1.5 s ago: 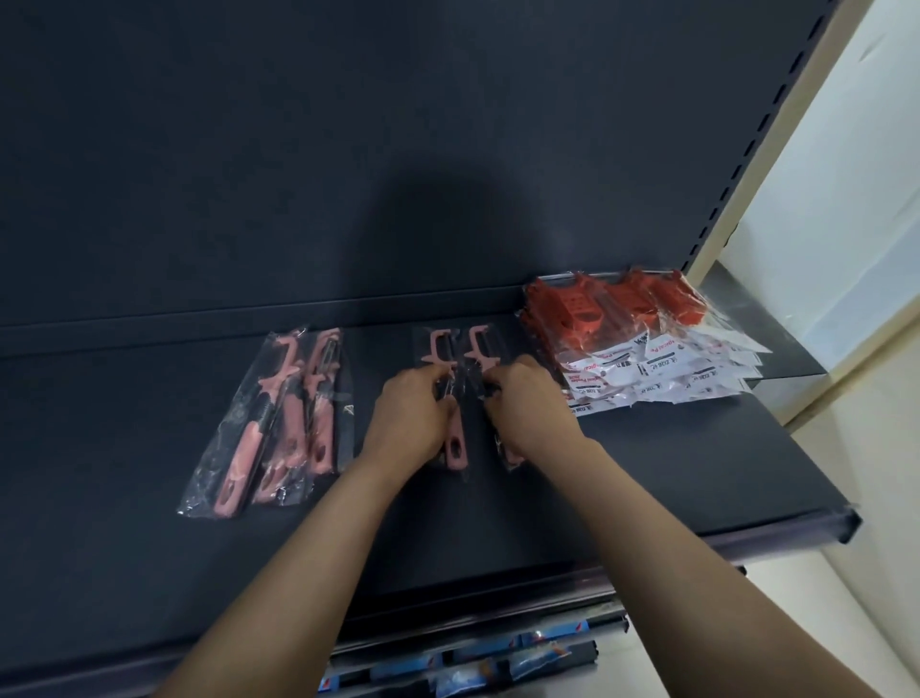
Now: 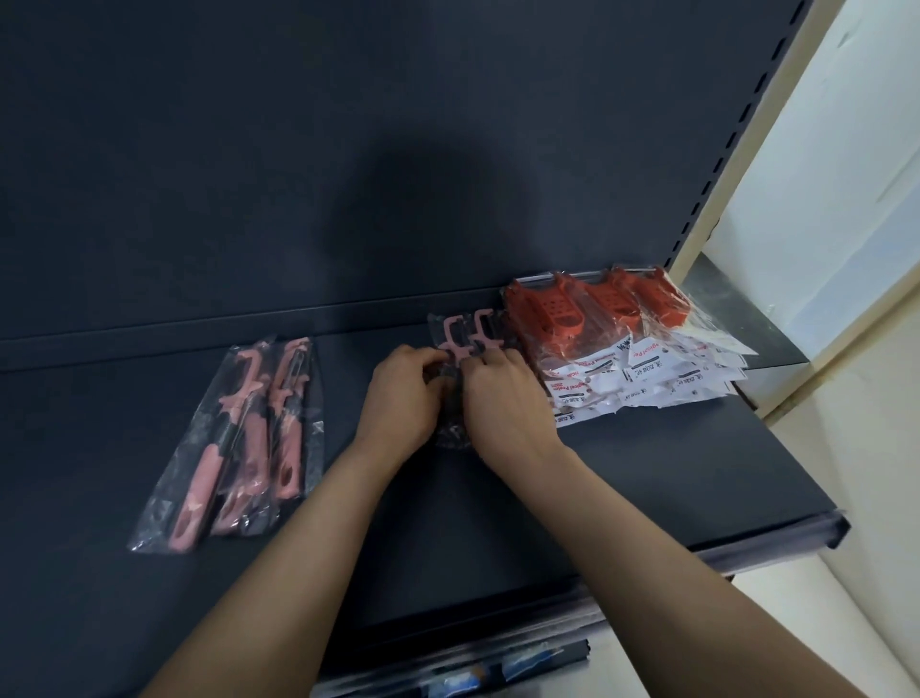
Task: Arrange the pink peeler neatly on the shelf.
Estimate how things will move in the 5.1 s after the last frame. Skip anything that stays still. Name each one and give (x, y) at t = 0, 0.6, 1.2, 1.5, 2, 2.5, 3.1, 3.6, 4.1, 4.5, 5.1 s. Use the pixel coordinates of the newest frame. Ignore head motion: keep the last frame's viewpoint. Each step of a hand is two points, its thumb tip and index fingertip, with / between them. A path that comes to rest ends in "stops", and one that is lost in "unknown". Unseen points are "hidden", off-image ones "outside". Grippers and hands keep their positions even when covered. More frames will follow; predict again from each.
pink peeler in clear bag: (290, 417) (292, 415) (357, 396) (352, 396) (348, 401) (428, 383) (436, 387) (442, 384) stops
pink peeler in clear bag: (256, 439) (243, 430) (250, 434) (229, 436) (240, 442) (309, 429) (389, 394) (413, 389) stops
pink peeler in clear bag: (256, 416) (228, 429) (231, 422) (211, 424) (181, 447) (224, 439) (232, 437) stops
pink peeler in clear bag: (216, 448) (172, 464) (117, 477) stops
left hand: (445, 373)/(450, 353) (214, 434)/(212, 429) (212, 428)/(236, 395) (216, 433)/(215, 407) (232, 439)/(212, 428) (310, 409)/(281, 385) (388, 390)/(391, 382) (414, 391)/(415, 384) (404, 411)/(425, 383) (400, 410)/(415, 387) (110, 488)/(103, 470)
right hand: (474, 375)/(467, 362) (280, 434)/(293, 421) (358, 410)/(359, 387) (353, 403)/(357, 380) (351, 408)/(350, 385) (428, 383)/(428, 370) (429, 378)/(437, 375) (441, 376)/(454, 362) (462, 377)/(461, 373) (459, 379)/(457, 377) (219, 455)/(244, 443)

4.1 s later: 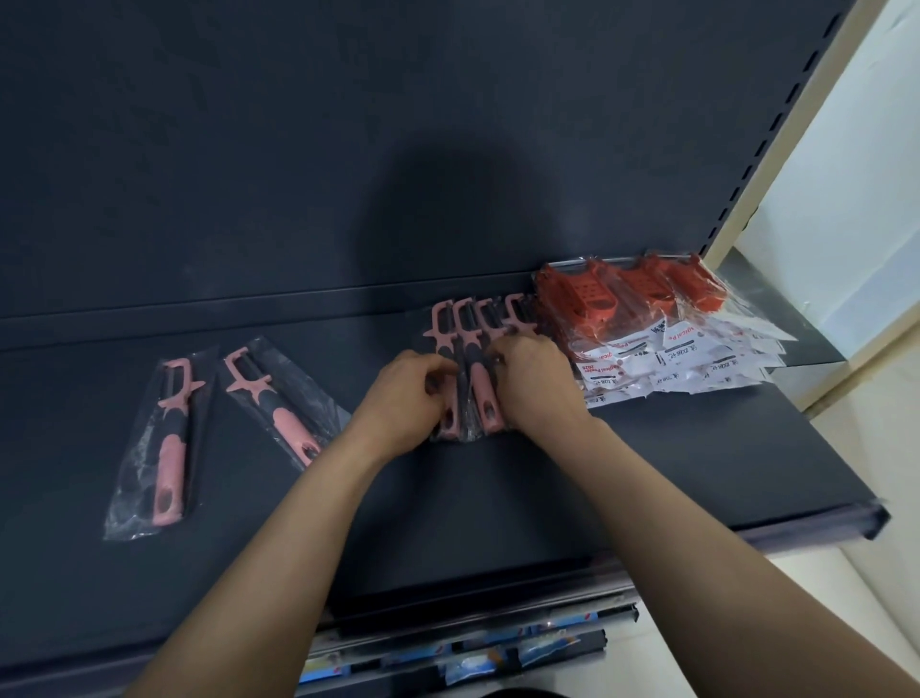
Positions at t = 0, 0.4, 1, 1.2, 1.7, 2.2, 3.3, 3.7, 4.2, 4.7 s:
pink peeler in clear bag: (276, 407) (276, 407) (281, 410) (283, 407) (412, 376) (416, 374) (420, 369) stops
pink peeler in clear bag: (172, 439) (172, 439) (169, 441) (184, 435) (317, 373) (372, 377) (396, 373) stops
left hand: (438, 389)/(458, 363) (434, 388)/(449, 366) (167, 449)/(160, 433) (170, 445)/(183, 428) (313, 391)/(305, 368) (370, 390)/(354, 365) (407, 398)/(400, 358) (402, 388)/(402, 353) (444, 402)/(446, 377) (506, 417)/(502, 382)
right hand: (496, 357)/(494, 355) (493, 359)/(491, 358) (265, 423)/(287, 414) (283, 422)/(282, 401) (404, 378)/(413, 368) (419, 363)/(421, 360) (465, 362)/(452, 364) (472, 358)/(463, 365) (545, 392)/(524, 395) (515, 360)/(532, 375)

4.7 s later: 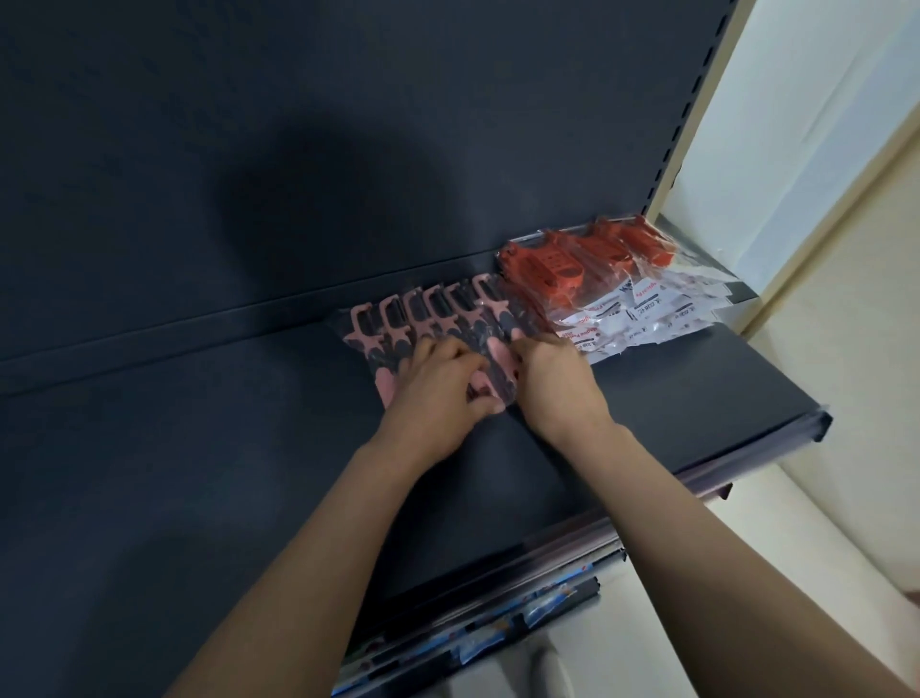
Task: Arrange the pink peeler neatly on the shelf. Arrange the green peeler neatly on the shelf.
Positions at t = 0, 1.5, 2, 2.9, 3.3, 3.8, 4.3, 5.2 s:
left hand: (500, 393)/(490, 360) outside unknown
right hand: (500, 337)/(515, 349) outside unknown

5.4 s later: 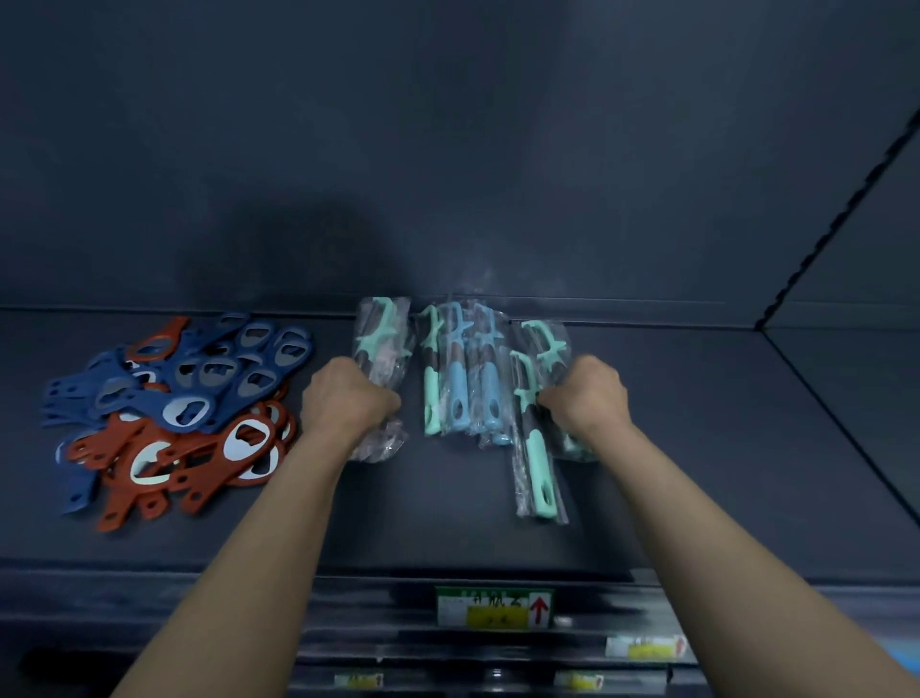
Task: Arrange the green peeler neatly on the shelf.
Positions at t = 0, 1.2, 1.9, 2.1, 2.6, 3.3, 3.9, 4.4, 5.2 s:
pink peeler in clear bag: hidden (737, 362) outside outside outside outside outside outside outside
green peeler in clear bag: hidden (761, 366) outside outside outside outside outside outside outside
green peeler in clear bag: (379, 371) (717, 351) outside outside outside outside outside outside outside
green peeler in clear bag: (365, 373) (710, 358) outside outside outside outside outside outside outside
green peeler in clear bag: (535, 435) (838, 435) outside outside outside outside stops
green peeler in clear bag: (558, 389) (829, 414) outside outside outside outside stops
green peeler in clear bag: (568, 400) (854, 433) outside outside outside outside stops
left hand: (390, 400)/(368, 398) (740, 393)/(749, 386) outside outside outside outside outside outside outside
right hand: (557, 396)/(564, 401) (803, 403)/(821, 395) outside outside outside outside outside outside outside

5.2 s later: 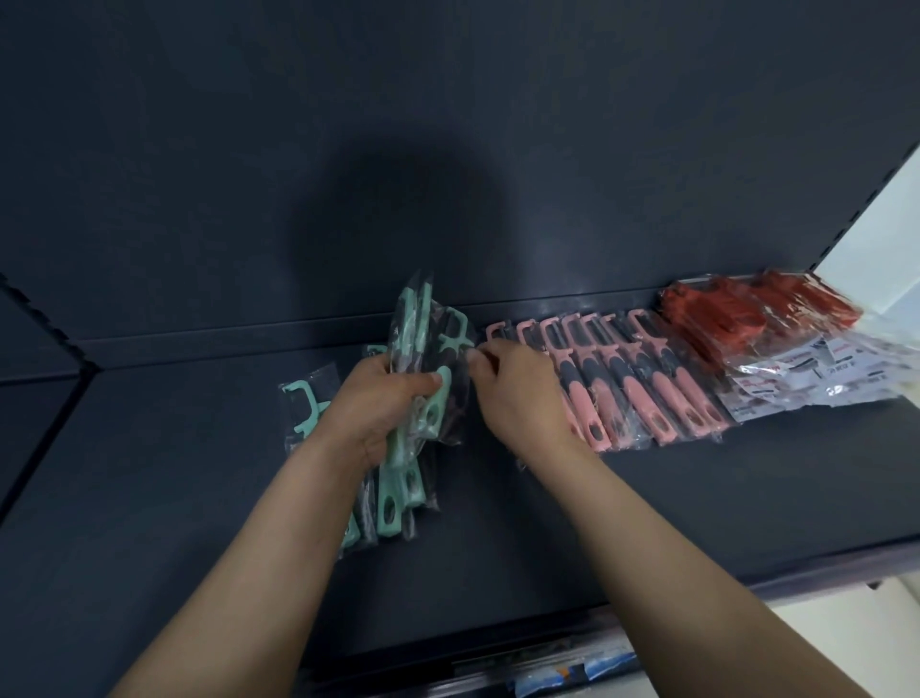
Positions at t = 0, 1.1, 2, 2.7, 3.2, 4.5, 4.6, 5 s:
green peeler in clear bag: (444, 374) (476, 389) (477, 393) stops
green peeler in clear bag: (413, 371) (390, 388) (390, 385) (397, 393) (453, 395) stops
green peeler in clear bag: (400, 374) (375, 392) (375, 390) (357, 391) (360, 391) (393, 420) (400, 417) (414, 414)
green peeler in clear bag: (405, 446) (405, 446) (405, 446) (405, 446) (405, 446) (405, 446) (341, 454) (339, 441)
green peeler in clear bag: (387, 450) (387, 450) (387, 450) (387, 450) (387, 450) (387, 450) (289, 481) (179, 504)
green peeler in clear bag: (325, 463) (325, 463) (325, 463) (325, 463) (325, 463) (255, 458) (251, 457) (203, 455)
left hand: (442, 383)/(444, 372) (412, 401)/(415, 392) (414, 399)/(414, 388) (396, 387)/(413, 383) (395, 403)/(400, 390) (381, 442)/(286, 367) (371, 433)/(290, 367) (354, 427)/(294, 376)
right hand: (474, 347)/(477, 361) (477, 394)/(483, 364) (479, 383)/(481, 376) (391, 369)/(401, 366) (447, 375)/(461, 367) (400, 396)/(401, 377) (412, 397)/(410, 378) (404, 410)/(419, 391)

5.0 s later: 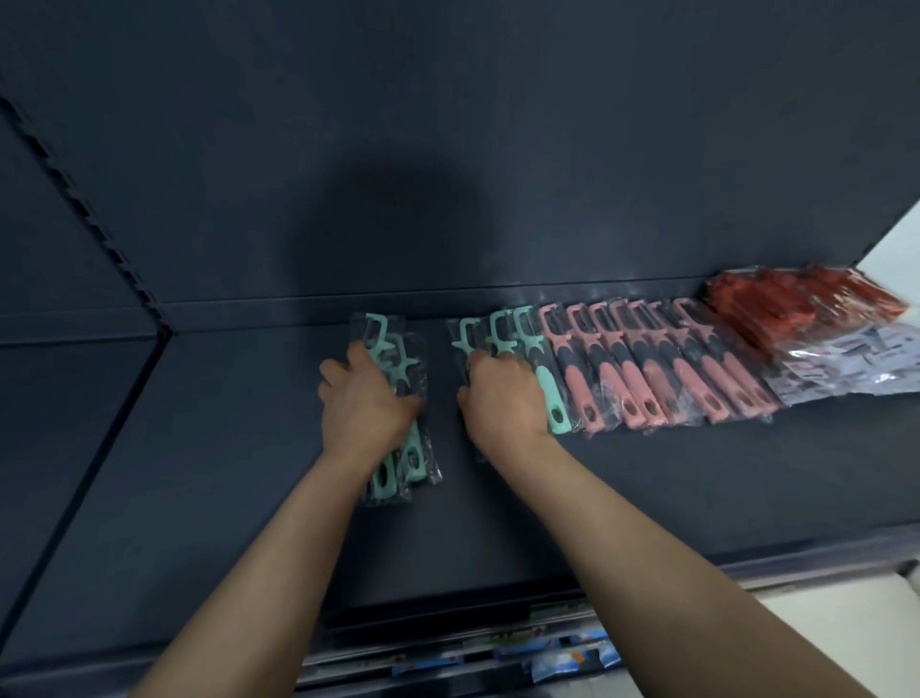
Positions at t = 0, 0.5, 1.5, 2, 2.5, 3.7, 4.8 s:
green peeler in clear bag: (407, 409) (407, 409) (443, 367) (457, 368) (456, 375) stops
green peeler in clear bag: (381, 422) (381, 422) (381, 422) (381, 422) (349, 402) (343, 378) (389, 380)
green peeler in clear bag: (371, 390) (371, 390) (371, 390) (371, 390) (345, 375) (263, 375) (332, 368)
left hand: (422, 393)/(365, 344) (423, 388)/(367, 344) (360, 387)/(328, 348) (360, 381)/(339, 349) (374, 377)/(352, 348) (321, 375)/(310, 359) (377, 372)/(371, 353)
right hand: (469, 379)/(480, 364) (481, 357)/(488, 352) (450, 369)/(446, 340) (458, 368)/(461, 347) (460, 366)/(467, 354) (409, 370)/(411, 341) (450, 353)/(454, 353)

